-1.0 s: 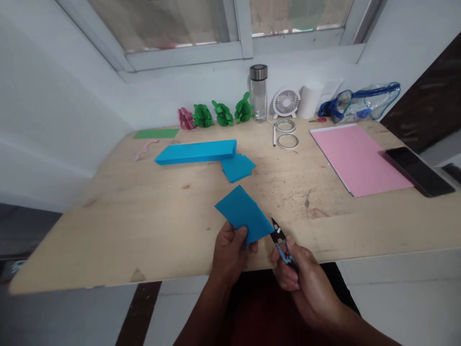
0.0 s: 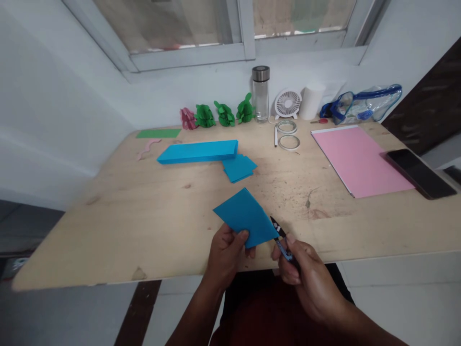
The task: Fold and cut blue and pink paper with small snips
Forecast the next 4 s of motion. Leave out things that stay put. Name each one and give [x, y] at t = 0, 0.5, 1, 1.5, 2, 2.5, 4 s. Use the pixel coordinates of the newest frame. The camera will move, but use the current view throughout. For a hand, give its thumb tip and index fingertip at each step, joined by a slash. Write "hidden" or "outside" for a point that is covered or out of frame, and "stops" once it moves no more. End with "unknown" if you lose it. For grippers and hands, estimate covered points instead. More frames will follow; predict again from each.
small blue-handled snips: [281, 239] [281, 237] [282, 240] [281, 245] [281, 239] [281, 239] [289, 217]
folded blue paper: [246, 217] [246, 220] [247, 223] [248, 226] [249, 228] [249, 231] [262, 223]
left hand: [250, 230]/[248, 230] [252, 231]/[250, 233] [253, 234]/[251, 235] [253, 236]/[251, 238] [254, 239]/[252, 240] [253, 243]/[252, 242] [260, 233]/[261, 228]
right hand: [289, 233]/[274, 259] [287, 231]/[273, 257] [290, 235]/[275, 262] [285, 238]/[277, 268] [288, 235]/[279, 265] [287, 234]/[279, 266] [277, 225]/[285, 237]

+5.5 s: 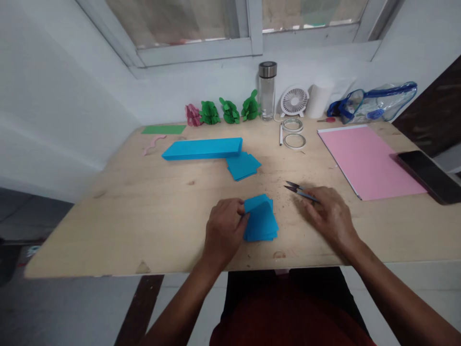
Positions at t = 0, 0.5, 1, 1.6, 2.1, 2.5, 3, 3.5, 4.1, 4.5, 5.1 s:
small blue-handled snips: [302, 192] [324, 199] [324, 199] [324, 199] [324, 199] [324, 199] [324, 199] [324, 199] [324, 199] [324, 199] hidden
creased blue paper strip: hidden [282, 232] [302, 217] [301, 204] [280, 188] [278, 184] [277, 180] [279, 174] [279, 175] [278, 176] [272, 176]
creased blue paper strip: hidden hidden hidden hidden [263, 218] [262, 217] [255, 189] [266, 169] [266, 171] [266, 171] [269, 174]
left hand: [245, 215]/[247, 217] [285, 265]/[290, 270] [258, 226]/[256, 211] [252, 225]/[250, 207] [250, 220]/[250, 204] [247, 215]/[246, 209] [236, 191]/[237, 194] [282, 194]/[282, 195] [281, 194]/[280, 189] [281, 195]/[280, 188] [238, 173]/[238, 163]
right hand: [305, 203]/[301, 195] [301, 233]/[301, 255] [330, 222]/[332, 234] [321, 205]/[322, 216] [297, 183]/[303, 195] [293, 180]/[300, 191] [291, 176]/[294, 186] [286, 182]/[287, 191] [288, 185]/[286, 190] [287, 186]/[287, 192] [295, 180]/[294, 186]

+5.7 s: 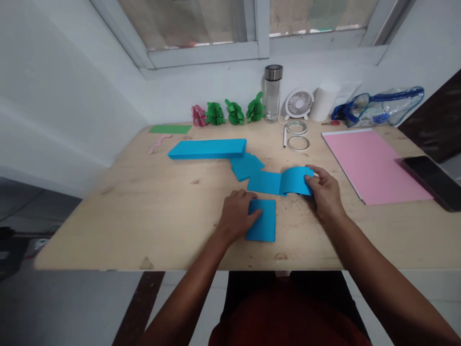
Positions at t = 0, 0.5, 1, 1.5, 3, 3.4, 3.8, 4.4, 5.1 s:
small blue-handled snips: [327, 202] [327, 202] [327, 202] [327, 202] [327, 202] [327, 202] [327, 202] [327, 202] [312, 197]
folded blue paper: [261, 220] [263, 221] [257, 213] [246, 210] [232, 196] [231, 194] [244, 209] [256, 216] [255, 219]
creased blue paper strip: [281, 183] [279, 184] [277, 183] [275, 184] [274, 184] [274, 183] [282, 164] [291, 164] [292, 167]
left hand: [256, 208]/[256, 198] [256, 212]/[254, 203] [242, 197]/[241, 201] [227, 200]/[228, 203] [215, 204]/[219, 201] [213, 202]/[211, 202] [230, 216]/[229, 212] [236, 223]/[236, 225] [241, 230]/[239, 227]
right hand: [305, 177]/[305, 169] [302, 181]/[303, 162] [297, 183]/[292, 175] [295, 185]/[289, 179] [293, 187]/[285, 184] [291, 187]/[284, 185] [301, 151]/[295, 151] [318, 170]/[318, 152] [283, 181]/[283, 170]

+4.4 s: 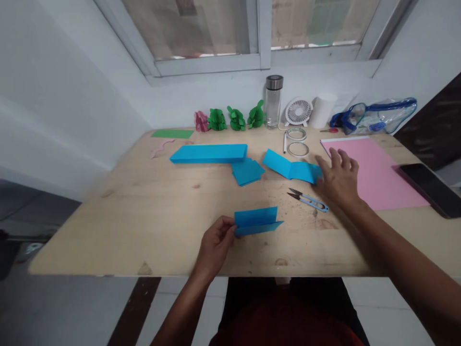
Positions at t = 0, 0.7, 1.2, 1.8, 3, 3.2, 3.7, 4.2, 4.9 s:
small blue-handled snips: [308, 200] [305, 199] [303, 199] [304, 196] [303, 244] [305, 240] [306, 237] [305, 231] [305, 230]
folded blue paper: [257, 220] [257, 224] [261, 226] [263, 218] [276, 217] stops
left hand: [237, 227]/[236, 229] [241, 234]/[239, 232] [240, 235]/[243, 214] [259, 225]/[262, 223] [273, 228]/[278, 216] [274, 228]/[278, 216] [281, 241]/[281, 216] [279, 240]/[283, 216] [282, 246]/[284, 217]
right hand: [317, 175]/[316, 158] [283, 186]/[283, 175] [306, 204]/[303, 197] [309, 199]/[308, 199] [305, 253]/[305, 258] [306, 249]/[305, 251] [302, 241]/[301, 239] [300, 234]/[303, 239] [302, 232]/[307, 246]

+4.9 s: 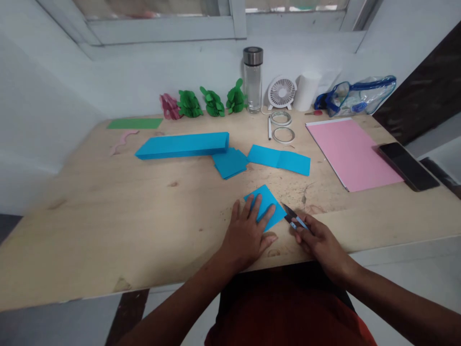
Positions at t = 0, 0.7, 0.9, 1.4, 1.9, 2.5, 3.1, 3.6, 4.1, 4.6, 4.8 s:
small blue-handled snips: [295, 219] [295, 217] [294, 216] [294, 217] [293, 217] [292, 214] [290, 212] [298, 207] [301, 214] [292, 209] [291, 208]
left hand: [274, 237]/[274, 208] [273, 236]/[273, 209] [273, 235]/[274, 209] [276, 224]/[273, 211] [266, 222]/[272, 212] [263, 222]/[272, 210] [265, 223]/[272, 212] [263, 217]/[269, 210] [262, 213]/[265, 207] [263, 214]/[266, 211] [263, 222]/[267, 206]
right hand: [293, 222]/[298, 235] [292, 218]/[297, 230] [292, 219]/[297, 232] [290, 223]/[290, 225] [289, 223]/[290, 224] [289, 219]/[288, 222] [288, 218]/[293, 226] [296, 210]/[300, 223] [299, 217]/[303, 224] [289, 214]/[288, 215] [288, 213]/[288, 215]

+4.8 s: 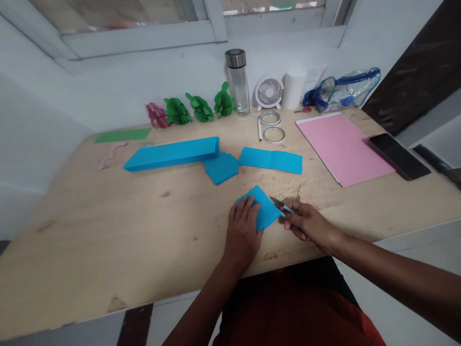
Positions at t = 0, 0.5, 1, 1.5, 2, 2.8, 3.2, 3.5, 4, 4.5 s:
small blue-handled snips: [285, 209] [282, 205] [278, 202] [279, 199] [277, 197] [271, 195] [272, 192] [270, 190] [297, 184] [316, 194]
left hand: [258, 225]/[261, 208] [259, 224]/[262, 203] [259, 225]/[264, 205] [258, 226]/[266, 205] [263, 227]/[263, 201] [263, 220]/[263, 196] [264, 220]/[263, 196] [262, 219]/[262, 196] [259, 219]/[263, 199] [239, 203]/[240, 201]
right hand: [281, 214]/[282, 216] [278, 211]/[279, 214] [278, 207]/[282, 215] [276, 203]/[278, 210] [274, 203]/[275, 208] [267, 198]/[272, 203] [270, 196]/[272, 200] [269, 189]/[273, 194] [301, 191]/[292, 181] [318, 201]/[314, 189]

